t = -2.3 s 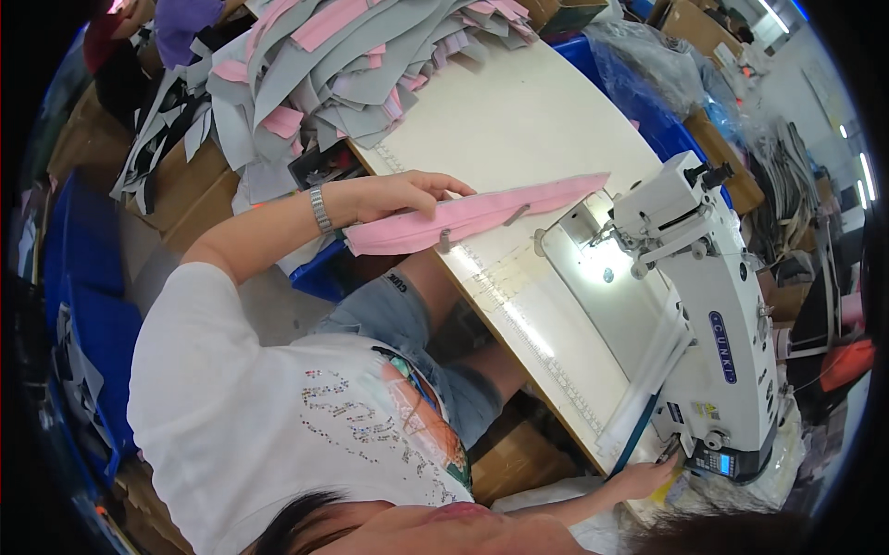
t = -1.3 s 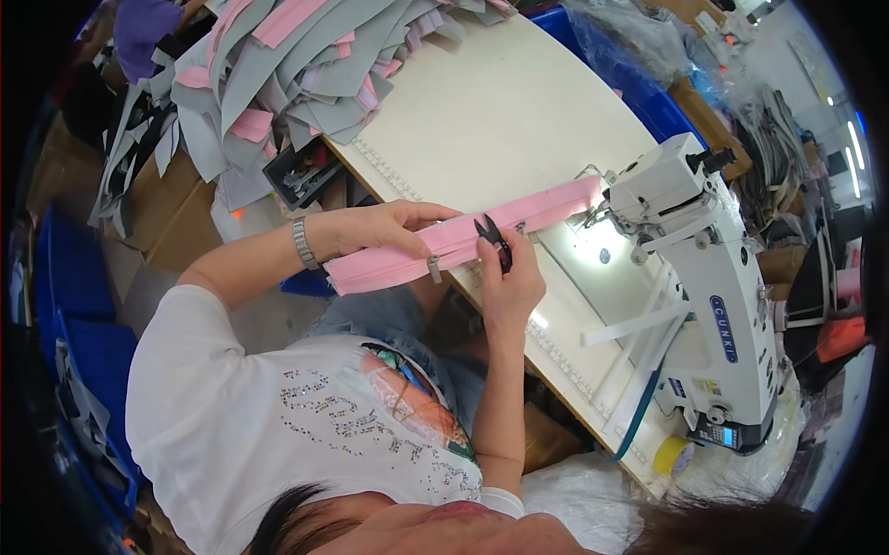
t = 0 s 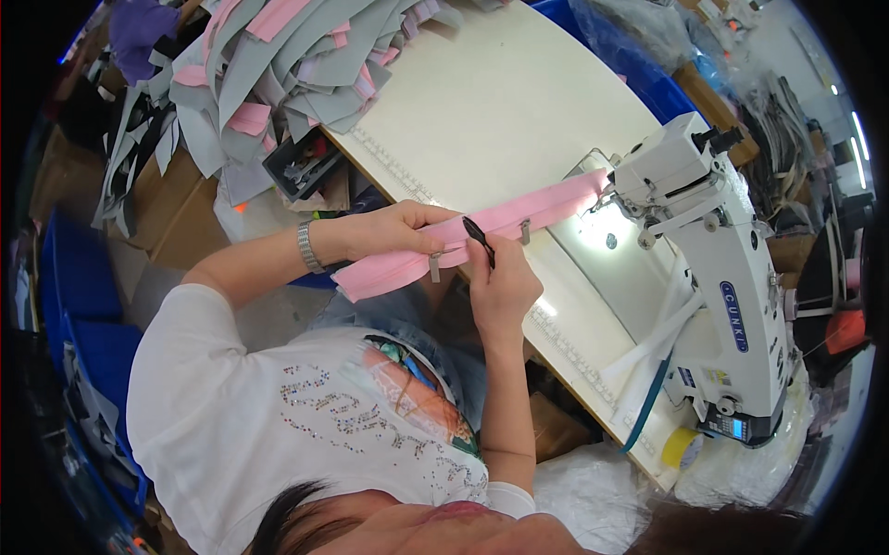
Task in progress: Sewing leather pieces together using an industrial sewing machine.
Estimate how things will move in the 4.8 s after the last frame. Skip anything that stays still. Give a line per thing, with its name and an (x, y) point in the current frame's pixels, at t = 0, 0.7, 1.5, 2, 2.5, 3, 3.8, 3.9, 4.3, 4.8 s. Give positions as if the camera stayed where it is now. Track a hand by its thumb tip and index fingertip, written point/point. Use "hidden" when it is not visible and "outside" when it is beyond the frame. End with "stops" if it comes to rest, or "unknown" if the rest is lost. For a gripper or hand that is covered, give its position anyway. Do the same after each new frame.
pink and grey zipper panel: (469, 236) (471, 240) (476, 196) (480, 203) (474, 206) (472, 209) (488, 229) (502, 238) (532, 243) (558, 235)
black thread snips: (479, 240) (506, 243) (572, 283) (500, 239) (498, 235) (500, 237) (613, 295) (646, 318) stops
left hand: (446, 250)/(474, 227) (440, 261)/(468, 228) (453, 229)/(471, 208) (456, 219)/(471, 207) (457, 221)/(472, 212) (458, 218)/(468, 213) (478, 243)/(486, 235) (499, 253)/(504, 248) (549, 242)/(577, 208) (584, 223)/(592, 197)
right hand: (475, 242)/(486, 238) (495, 241)/(507, 241) (567, 289)/(581, 281) (492, 246)/(508, 239) (493, 243)/(508, 236) (494, 246)/(510, 240) (597, 303)/(613, 293) (559, 309)/(577, 280) (516, 311)/(519, 280) (544, 295)/(556, 271)

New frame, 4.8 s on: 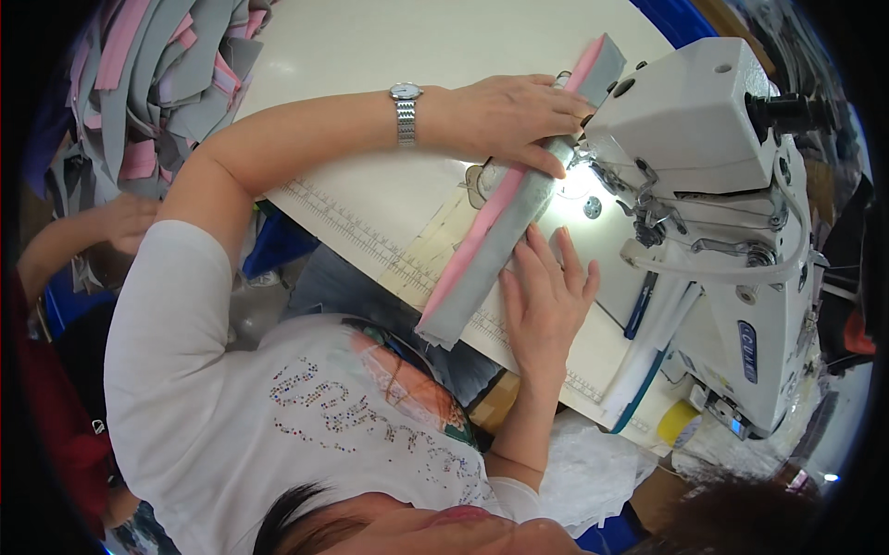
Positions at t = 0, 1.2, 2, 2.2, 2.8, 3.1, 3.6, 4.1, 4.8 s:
pink and grey zipper panel: (520, 194) (514, 196) (523, 187) (526, 181) (551, 140) (557, 132) (467, 124) (402, 97) (367, 124)
black thread snips: (640, 305) (640, 305) (640, 305) (640, 305) (640, 305) (640, 305) (640, 305) (640, 305) (643, 284)
left hand: (555, 174)/(565, 135) (496, 202)/(510, 196) (502, 211)/(525, 206) (498, 203)/(526, 206) (536, 148)/(550, 154) (545, 132)/(555, 147) (406, 203)/(409, 169) (347, 140)/(380, 104) (314, 174)/(350, 116)
right hand: (507, 273)/(519, 243) (552, 214)/(565, 229) (543, 237)/(541, 218) (544, 242)/(535, 220) (557, 226)/(548, 197) (556, 232)/(555, 211) (572, 225)/(572, 211) (598, 228)/(601, 210) (637, 294)/(649, 276)

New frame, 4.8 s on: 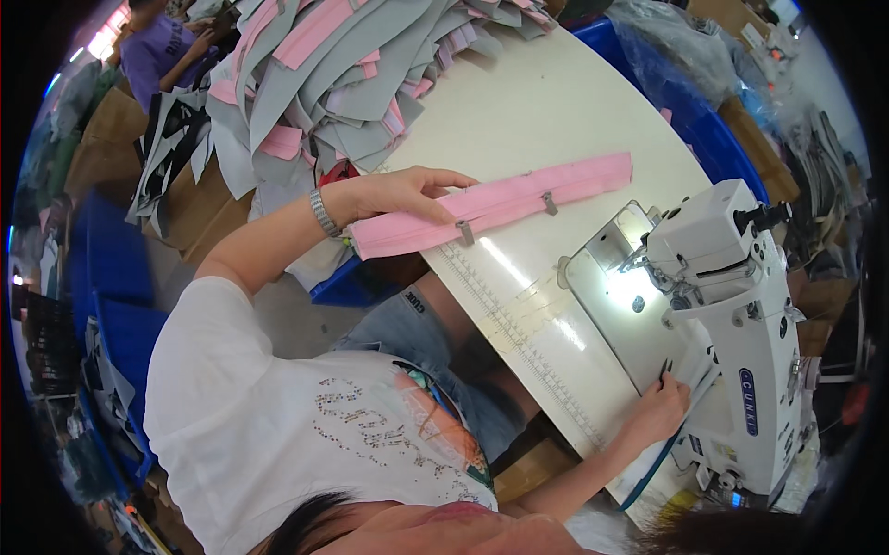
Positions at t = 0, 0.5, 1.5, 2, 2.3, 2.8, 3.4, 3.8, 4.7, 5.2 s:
pink and grey zipper panel: (493, 204) (495, 264) (492, 271) (491, 273) (491, 271) (492, 271) (487, 274) (493, 274) (334, 29) hidden
black thread snips: (665, 375) (567, 320) (524, 273) (517, 273) (525, 277) (552, 273) (511, 279) (413, 321) (582, 323) (653, 470)
left hand: (449, 226)/(476, 194) (438, 288)/(487, 255) (440, 288)/(488, 263) (436, 294)/(486, 264) (439, 293)/(487, 262) (439, 289)/(486, 264) (437, 296)/(486, 267) (443, 291)/(491, 265) (366, 113)/(370, 78) (579, 173)/(586, 162)
right hand: (658, 387)/(670, 373) (574, 323)/(580, 308) (508, 275)/(524, 259) (503, 273)/(518, 261) (515, 277)/(530, 267) (543, 275)/(558, 262) (505, 279)/(514, 263) (421, 318)/(414, 303) (568, 326)/(586, 314) (646, 458)/(664, 454)

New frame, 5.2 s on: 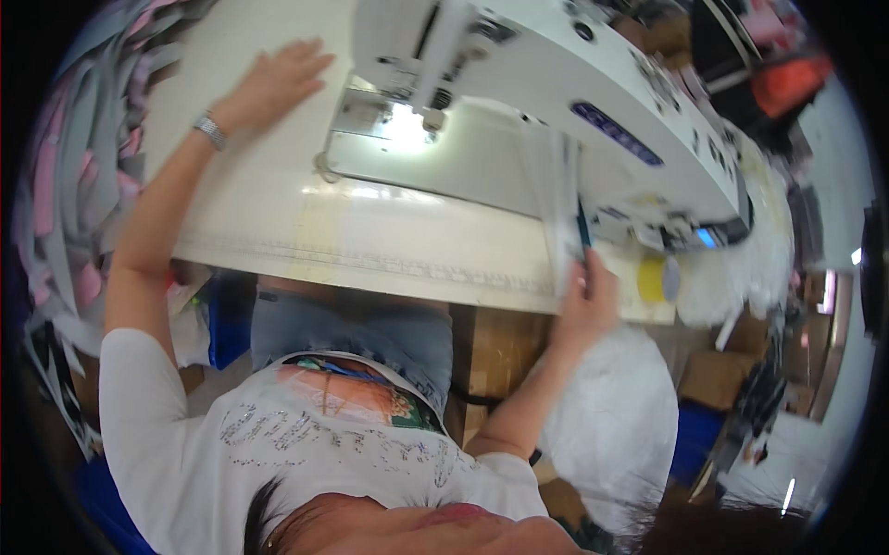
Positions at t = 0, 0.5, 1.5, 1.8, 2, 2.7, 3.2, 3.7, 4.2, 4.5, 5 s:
black thread snips: (586, 275) hidden hidden hidden hidden (626, 272) stops
pink and grey zipper panel: hidden hidden hidden hidden hidden (290, 206) (287, 165) (225, 195) (264, 234) (348, 186) (335, 165)
white reinforcing strip: hidden hidden hidden hidden hidden hidden hidden hidden (546, 177) (547, 192) (541, 312)
left hand: (309, 81)/(313, 66) (127, 116)/(128, 115) unknown
right hand: (575, 266)/(588, 251) (601, 234)/(608, 227) (328, 192)/(313, 186) (331, 201)/(318, 194) (331, 205)/(314, 193) (430, 226)/(427, 213) (440, 253)/(429, 236) (269, 352)/(248, 329) (544, 206)/(554, 193) (560, 221)/(572, 203) (602, 377)/(597, 361)

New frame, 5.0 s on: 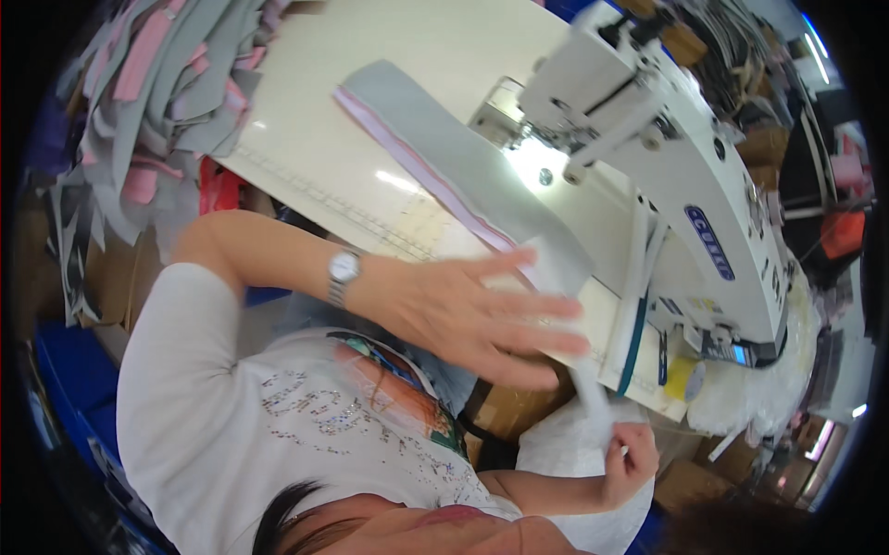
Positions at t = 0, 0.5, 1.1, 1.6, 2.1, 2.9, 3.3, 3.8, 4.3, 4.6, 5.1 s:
pink and grey zipper panel: (465, 169) (438, 167) (412, 146) (415, 148) (417, 150) (417, 150) (409, 151) (392, 116) (401, 119) (403, 121) (405, 127)
white reinforcing strip: (581, 368) (445, 162) (424, 159) (408, 150) (411, 153) (414, 145) (394, 151) (378, 119) (384, 128) stops
left hand: (505, 351)/(537, 367) (420, 158)/(449, 163) (405, 171)/(423, 158) (461, 217)/(478, 213) (456, 223)/(467, 220) (458, 216)/(467, 221) (460, 208)/(479, 210) (464, 190)/(474, 184) (464, 201)/(479, 199) stops
right hand: (611, 444)/(614, 427) (524, 221)/(520, 210) (532, 255)/(537, 237) (525, 254)/(531, 238) (532, 250)/(544, 229) (523, 256)/(530, 238) (533, 256)/(522, 236) (499, 209)/(489, 181) (504, 242)/(492, 219) (501, 243)/(488, 224) (506, 248)/(489, 229)

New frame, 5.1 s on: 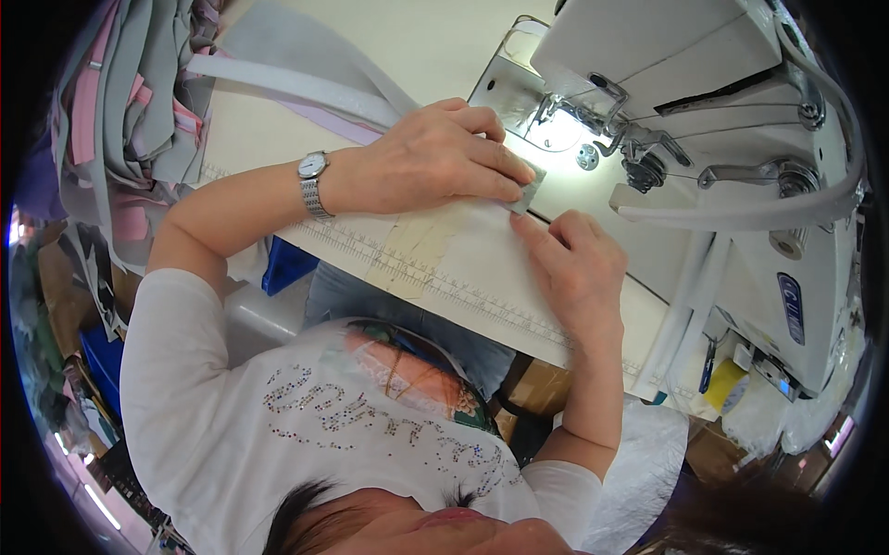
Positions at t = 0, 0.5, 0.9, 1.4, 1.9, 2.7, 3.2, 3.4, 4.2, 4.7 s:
pink and grey zipper panel: (386, 111) (391, 111) (374, 77) (384, 58) (381, 57) (371, 85) (396, 188) (386, 199) (394, 189) (404, 189)
white reinforcing strip: (364, 107) (367, 108) (360, 82) (367, 57) (370, 60) (330, 104) (326, 193) (332, 203) (367, 224) (368, 217)
left hand: (479, 192)/(508, 191) (481, 194)/(519, 190) (484, 175)/(501, 167) (501, 148)/(517, 146) (492, 152)/(509, 148) (517, 138)/(530, 127) (407, 160)/(426, 120) (383, 180)/(387, 146) (438, 159)/(440, 155) (483, 156)/(504, 126)
right hand: (541, 241)/(519, 223) (561, 220)/(541, 187) (566, 208)/(540, 168) (574, 177)/(549, 143) (563, 191)/(539, 159) (572, 186)/(557, 161) (542, 173)/(543, 153) (502, 178)/(497, 158) (459, 201)/(459, 160) (462, 208)/(457, 176)

